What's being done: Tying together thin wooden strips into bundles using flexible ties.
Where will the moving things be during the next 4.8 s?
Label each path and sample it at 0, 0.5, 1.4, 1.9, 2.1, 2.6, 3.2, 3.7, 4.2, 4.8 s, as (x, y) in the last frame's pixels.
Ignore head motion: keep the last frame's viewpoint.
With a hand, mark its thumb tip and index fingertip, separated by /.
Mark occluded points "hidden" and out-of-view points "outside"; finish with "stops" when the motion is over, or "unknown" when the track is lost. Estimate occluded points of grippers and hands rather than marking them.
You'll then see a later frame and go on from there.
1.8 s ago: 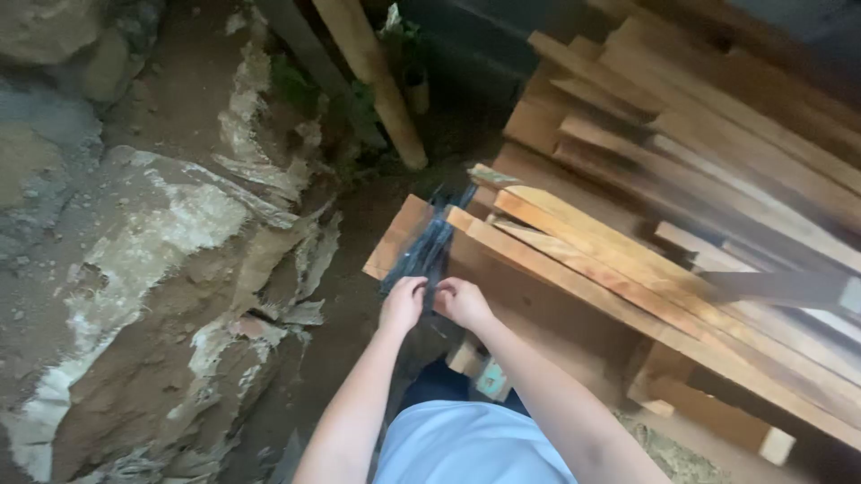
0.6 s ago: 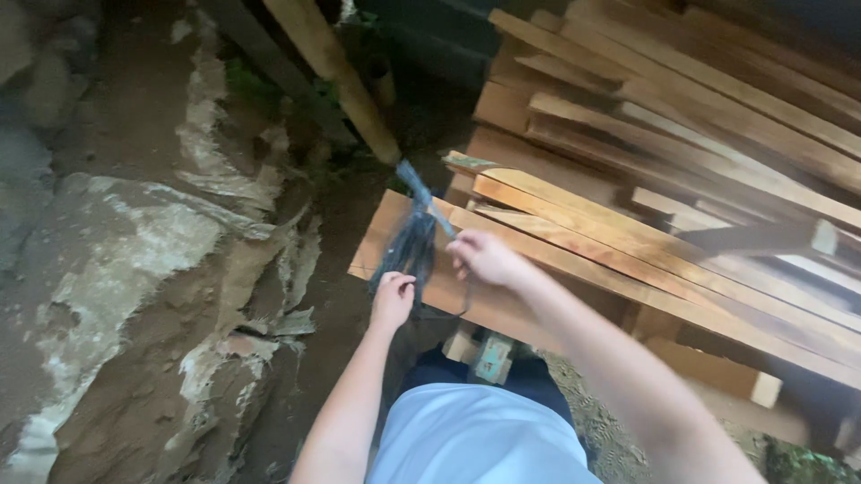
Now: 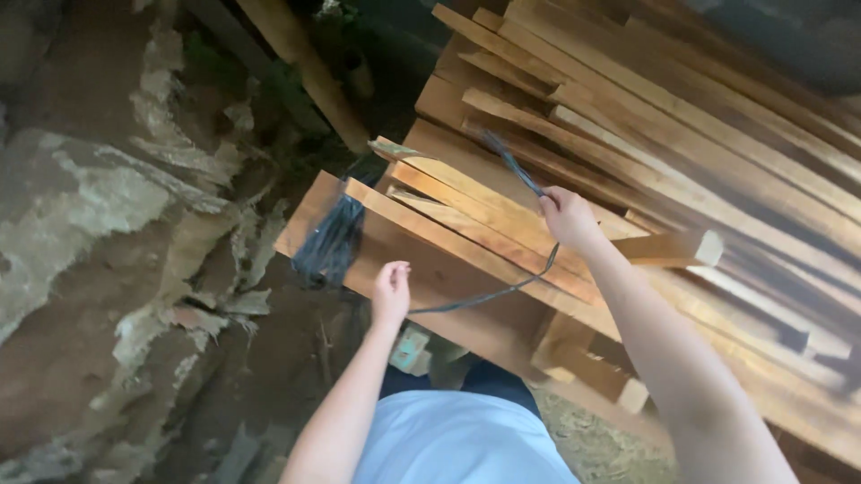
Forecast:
dark plastic tie: (556, 250) (553, 261) (558, 264) (554, 271) (550, 290) (540, 338) (531, 310) (547, 274) (541, 287) (534, 287)
left hand: (401, 269)/(408, 265) (476, 275)/(499, 269) (485, 260)/(505, 253) (490, 274)/(510, 267) (500, 292)/(514, 289) (504, 326)/(507, 316) (518, 361)/(526, 350) (563, 279)/(534, 239) (548, 254)/(541, 248) (542, 259)/(538, 260)
right hand: (539, 201)/(536, 195) (528, 210)/(518, 209) (519, 210)/(520, 223) (536, 218)/(533, 220) (546, 223)/(534, 213) (584, 307)/(570, 284) (559, 268)/(556, 257) (550, 277)/(547, 287) (567, 250)/(566, 264) (560, 245)/(564, 243)

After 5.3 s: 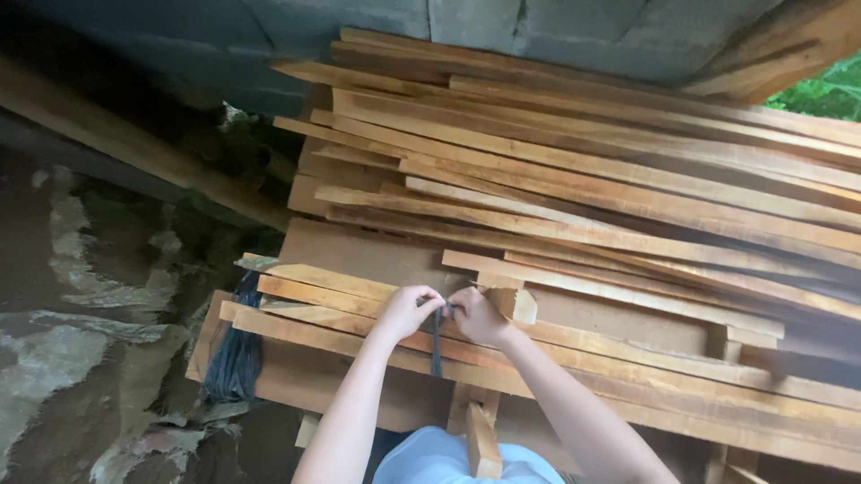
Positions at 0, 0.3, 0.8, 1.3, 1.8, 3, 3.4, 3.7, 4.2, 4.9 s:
dark plastic tie: (436, 336) (437, 332) (446, 319) (445, 317) (446, 326) (449, 319) (450, 318) (446, 317) (446, 318) (443, 325)
left hand: (440, 304)/(440, 303) (441, 297)/(437, 303) (440, 330)/(446, 350) (443, 335)/(441, 353) (446, 336)/(447, 353) (438, 291)/(443, 307) (451, 328)/(456, 348) (446, 336)/(444, 355) (446, 335)/(445, 358) (444, 342)/(447, 363)
right hand: (460, 313)/(448, 311) (451, 305)/(440, 298) (450, 269)/(455, 280) (446, 267)/(452, 285) (448, 282)/(452, 293) (454, 275)/(458, 282) (447, 267)/(455, 277) (445, 270)/(451, 277) (448, 271)/(450, 262) (443, 284)/(446, 291)

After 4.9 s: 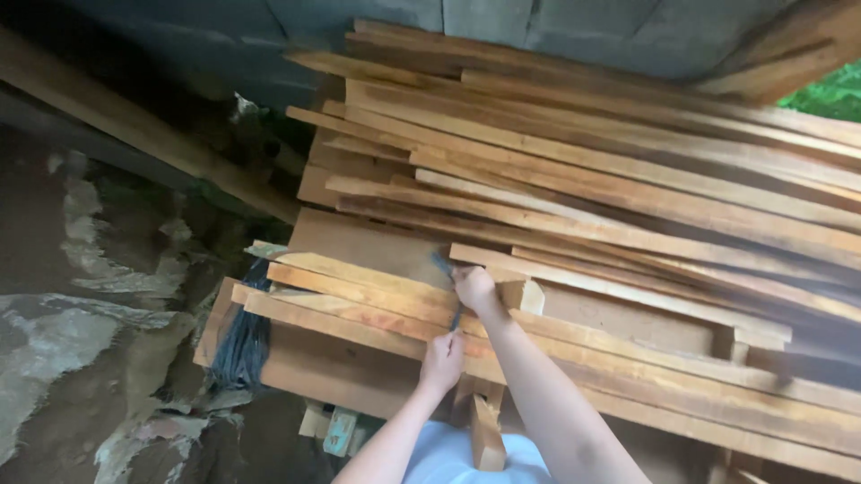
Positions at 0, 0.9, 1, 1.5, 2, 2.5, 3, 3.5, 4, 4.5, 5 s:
left hand: (458, 335)/(461, 356) (434, 298)/(435, 301) (434, 272)/(434, 274) (449, 281)/(451, 275) (449, 280)/(450, 281) (452, 280)/(452, 278) (455, 281)/(455, 283) (443, 274)/(441, 275) (452, 265)/(449, 263) (452, 249)/(460, 259) (449, 248)/(454, 257)
right hand: (455, 280)/(458, 287) (456, 271)/(458, 269) (452, 271)/(452, 270) (457, 270)/(455, 280) (457, 274)/(468, 270) (467, 288)/(461, 287) (458, 287)/(459, 281) (478, 309)/(467, 305) (470, 311)/(473, 306) (460, 303)/(468, 313) (462, 314)/(471, 320)

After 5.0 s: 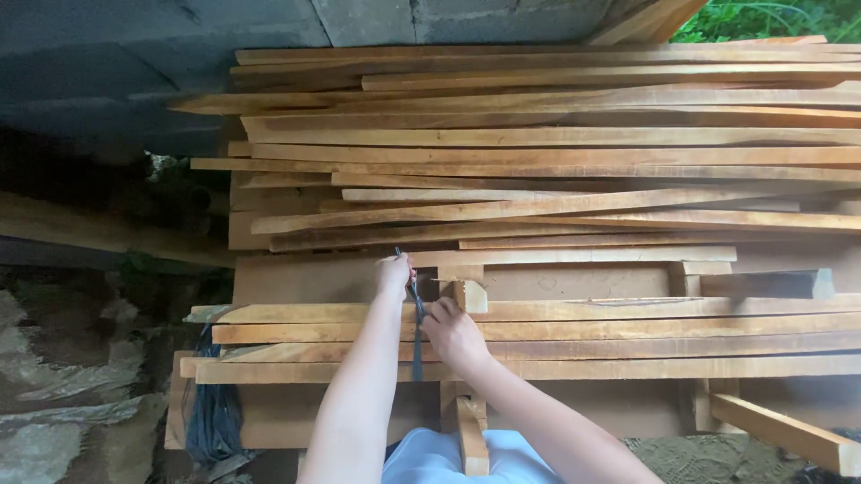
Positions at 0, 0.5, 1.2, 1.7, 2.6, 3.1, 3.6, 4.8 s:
left hand: (403, 255)/(411, 262) (416, 262)/(411, 260) (425, 289)/(418, 292) (413, 343)/(406, 304) (410, 374)/(396, 339) (280, 423)/(277, 413) (241, 416)/(249, 402) (256, 389)/(256, 385)
right hand: (423, 328)/(434, 333) (418, 269)/(418, 272) (429, 253)/(424, 259) (413, 335)/(416, 296) (421, 351)/(424, 304) (305, 430)/(307, 396) (243, 396)/(262, 386) (261, 382)/(260, 393)

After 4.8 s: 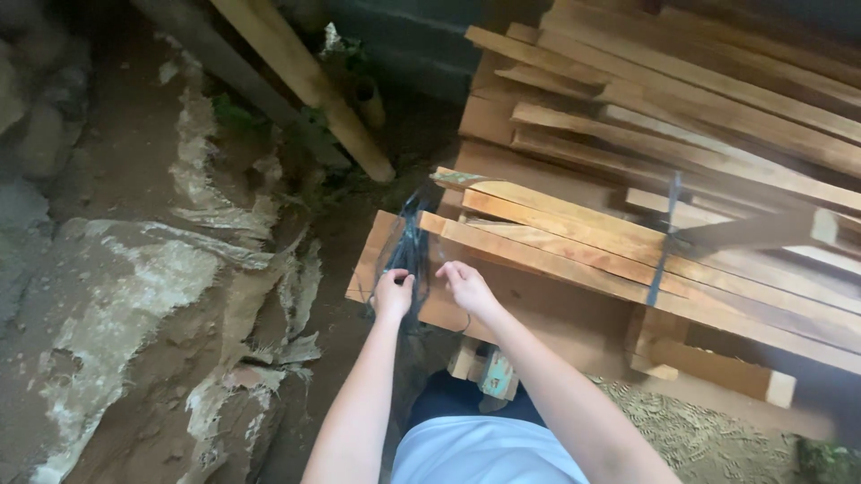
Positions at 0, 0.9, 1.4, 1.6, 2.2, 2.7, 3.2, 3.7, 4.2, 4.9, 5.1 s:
dark plastic tie: (455, 289) (733, 361) (842, 411) (860, 414) (849, 388) (853, 391) outside outside stops
left hand: (411, 278)/(407, 275) (658, 295)/(660, 290) (817, 384)/(806, 354) (783, 410)/(805, 340) (750, 390)/(789, 340) (744, 390)/(790, 341) (742, 390)/(787, 342) (748, 394)/(795, 343) outside/(819, 329) outside/(820, 350) outside/(804, 339)
right hand: (448, 267)/(438, 277) (731, 312)/(715, 312) (842, 381)/(822, 383) outside/(846, 399) (852, 379)/(847, 376) (858, 383)/(858, 380) outside outside outside/(818, 400) outside/(818, 392) outside/(812, 391)

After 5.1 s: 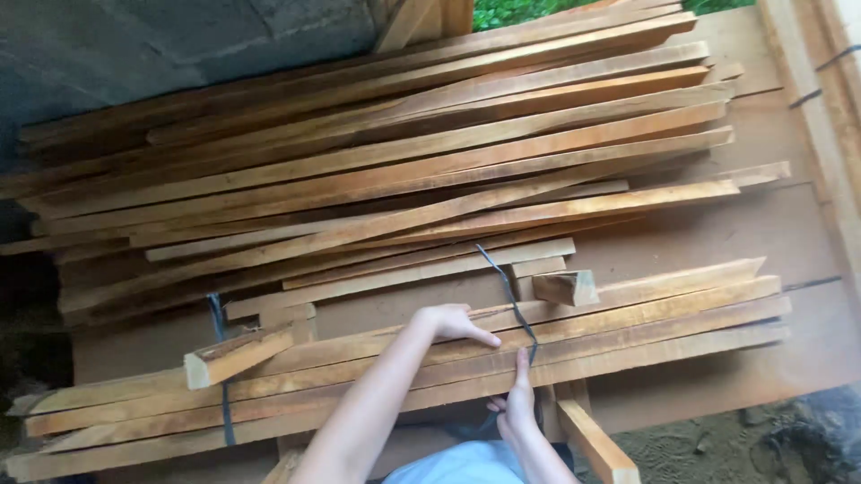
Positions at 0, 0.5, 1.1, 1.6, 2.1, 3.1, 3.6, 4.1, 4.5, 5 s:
dark plastic tie: (533, 350) (534, 357) (520, 390) (479, 389) (470, 432) (501, 423) (499, 432) (497, 431) (471, 292) (462, 305)
left hand: (494, 350)/(467, 329) (490, 408)/(477, 322) (496, 390)/(478, 337) (486, 394)/(496, 394) (500, 481)/(496, 471) (459, 319)/(452, 308) (470, 293)/(475, 304) (470, 306)/(458, 309) (475, 297)/(481, 299) (473, 313)/(478, 319)
right hand: (525, 358)/(501, 369) (527, 359)/(501, 365) (509, 402)/(495, 411) (488, 466)/(485, 452) (475, 441)/(470, 434) (498, 371)/(492, 365) (494, 385)/(503, 369) (496, 378)/(501, 367) (492, 385)/(496, 377) (495, 419)/(499, 436)

